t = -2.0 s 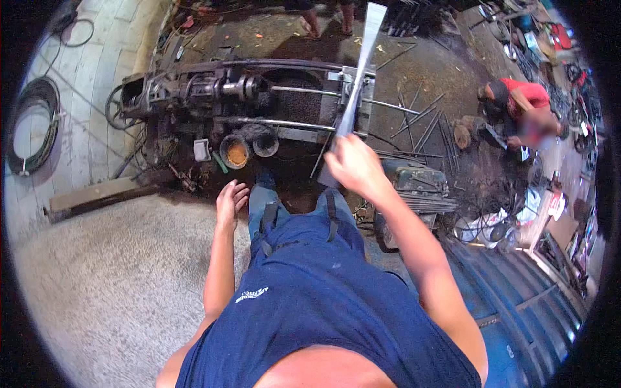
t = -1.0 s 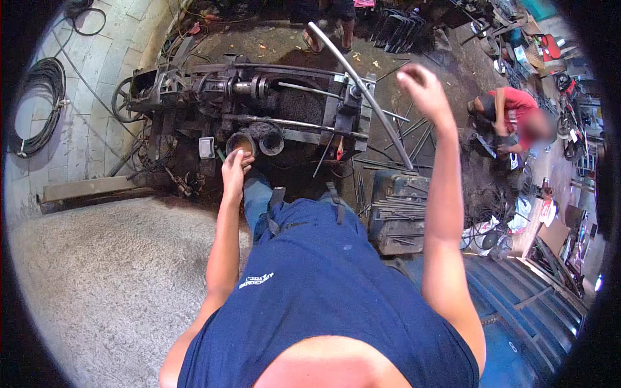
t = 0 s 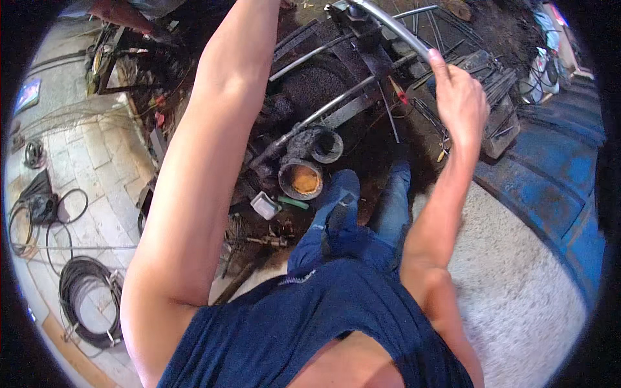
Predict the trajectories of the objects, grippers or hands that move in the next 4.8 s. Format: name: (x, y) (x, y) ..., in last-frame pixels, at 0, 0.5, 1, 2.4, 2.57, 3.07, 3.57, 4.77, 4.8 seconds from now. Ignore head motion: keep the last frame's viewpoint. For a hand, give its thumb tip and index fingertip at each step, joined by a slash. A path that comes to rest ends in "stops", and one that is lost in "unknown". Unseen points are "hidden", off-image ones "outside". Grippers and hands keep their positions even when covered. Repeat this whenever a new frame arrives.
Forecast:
long steel handle bar: (383, 17) (372, 8) outside stops
red-handled brush: (397, 89) (397, 89) (397, 89) (286, 86) (284, 90) (287, 80) (397, 102) hidden hidden
short thin metal rod: (388, 111) (388, 111) (388, 111) (388, 111) (388, 111) (388, 111) (388, 111) (253, 245) (220, 258)
left hand: outside outside outside (268, 237)/(269, 236) (265, 247)/(267, 244) (264, 248)/(265, 247) (260, 248)/(260, 247) (194, 243)/(195, 240) (183, 243)/(184, 240)
right hand: (432, 53)/(444, 81) (435, 59)/(452, 83) (450, 52)/(460, 41) (300, 100)/(311, 102) (300, 108)/(310, 108) (297, 91)/(308, 93) (409, 112)/(402, 121) (330, 211)/(333, 199) (300, 215)/(301, 197)

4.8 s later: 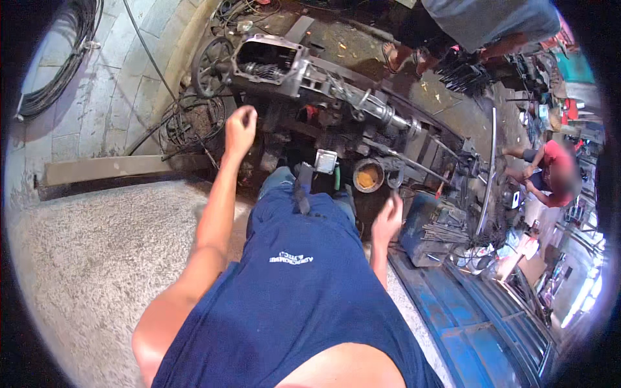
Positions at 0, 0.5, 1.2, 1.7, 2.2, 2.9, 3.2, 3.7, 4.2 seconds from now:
short thin metal rod: (398, 189) (258, 103) (219, 88) (222, 85) (261, 64) (442, 192) (457, 173) hidden hidden
left hand: (254, 112)/(253, 110) (222, 41)/(214, 48) (209, 52)/(206, 58) (209, 49)/(204, 60) (230, 22)/(219, 16) (314, 185)/(312, 184) (328, 176)/(328, 179) (383, 142)/(382, 135) (391, 93)/(387, 88)
right hand: (391, 201)/(394, 193) (280, 114)/(288, 101) (258, 107)/(259, 99) (258, 94)/(256, 89) (297, 122)/(289, 121) (419, 208)/(420, 208) (432, 186)/(435, 186) (480, 178)/(479, 171) (481, 152)/(470, 147)

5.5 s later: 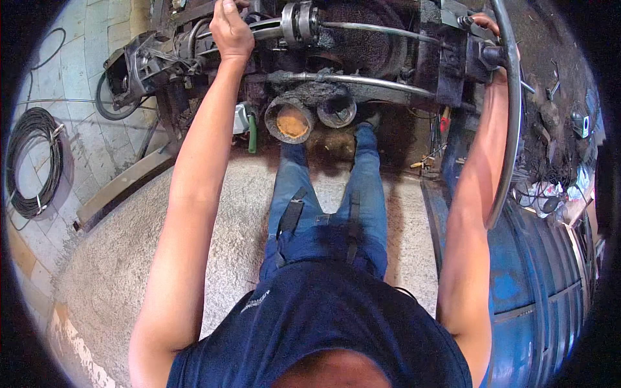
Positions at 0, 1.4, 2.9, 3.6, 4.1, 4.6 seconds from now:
red-handled brush: (445, 118) (445, 118) (445, 118) (445, 118) (453, 100) (442, 135)
sliding metal vise carriage: (464, 56) (450, 52) (447, 50) (448, 55) stops
left hand: outside outside outside (232, 69)/(215, 56) (265, 137)/(249, 126) (262, 130)/(253, 121)
right hand: (501, 43)/(481, 30) (482, 40)/(464, 19) (479, 30)/(459, 15) (466, 140)/(459, 141) (445, 107)/(443, 112) (438, 144)/(434, 140)

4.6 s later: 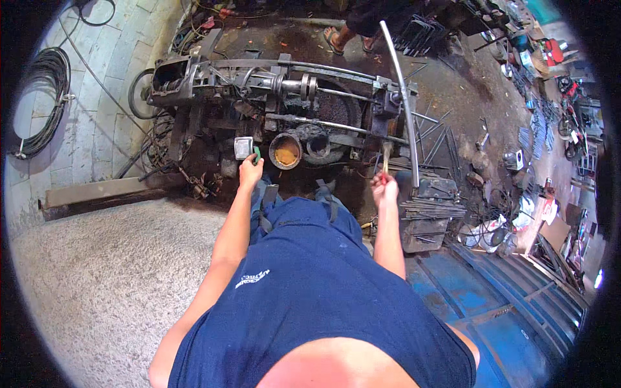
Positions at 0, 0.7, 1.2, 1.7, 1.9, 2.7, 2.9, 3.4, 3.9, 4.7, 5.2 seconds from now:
red-handled brush: (386, 160) (326, 100) (337, 141) (363, 165) (348, 155) (323, 119) (324, 103) (319, 127) (351, 151) (391, 150) (389, 144)
right hand: (385, 173)/(381, 170) (325, 115)/(331, 117) (343, 155)/(340, 161) (366, 175)/(360, 177) (351, 161)/(348, 162) (322, 128)/(327, 131) (324, 116)/(330, 118) (323, 138)/(325, 141) (355, 168)/(352, 167) (390, 156)/(390, 155) (391, 158)/(389, 155)

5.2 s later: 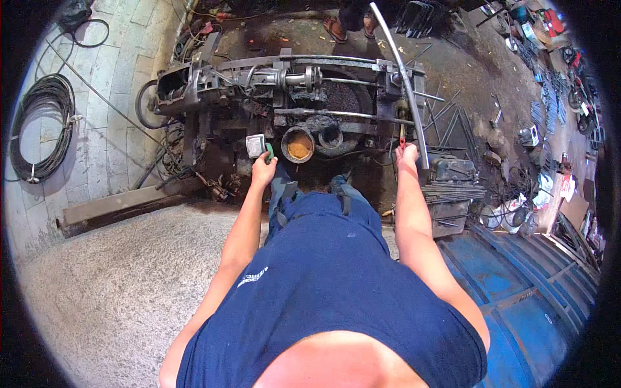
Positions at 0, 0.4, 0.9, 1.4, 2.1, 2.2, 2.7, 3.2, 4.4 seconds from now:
right hand: (407, 144)/(404, 141) (367, 129)/(368, 122) (396, 67)/(406, 57) (397, 64)/(405, 59) stops

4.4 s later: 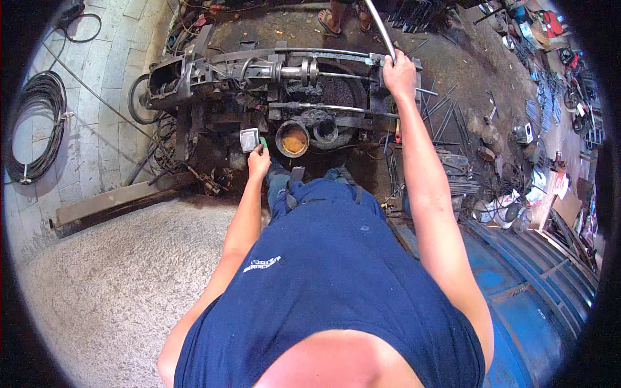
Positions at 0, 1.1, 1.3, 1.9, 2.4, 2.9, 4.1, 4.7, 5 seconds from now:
green lever: (263, 145) (263, 144) (262, 144) (263, 146) (269, 156) hidden (270, 149) stops
round steel spindle chuck: (309, 71) (309, 71) (309, 71) (309, 71) (309, 71) (309, 71) (313, 76) (320, 76) (320, 78)
left hand: (265, 149)/(262, 145) (265, 148)/(261, 145) (265, 148)/(262, 145) (267, 151)/(268, 156) (275, 166)/(273, 169) (291, 118)/(293, 119) (297, 67)/(295, 82) (303, 66)/(302, 83) (298, 63)/(299, 77)
right hand: (389, 57)/(396, 51) (388, 57)/(396, 51) (388, 57)/(396, 51) (388, 58)/(396, 52) (391, 60)/(399, 54) (378, 103)/(396, 95) (378, 84)/(402, 82) (387, 86)/(408, 86) (388, 86)/(409, 86)

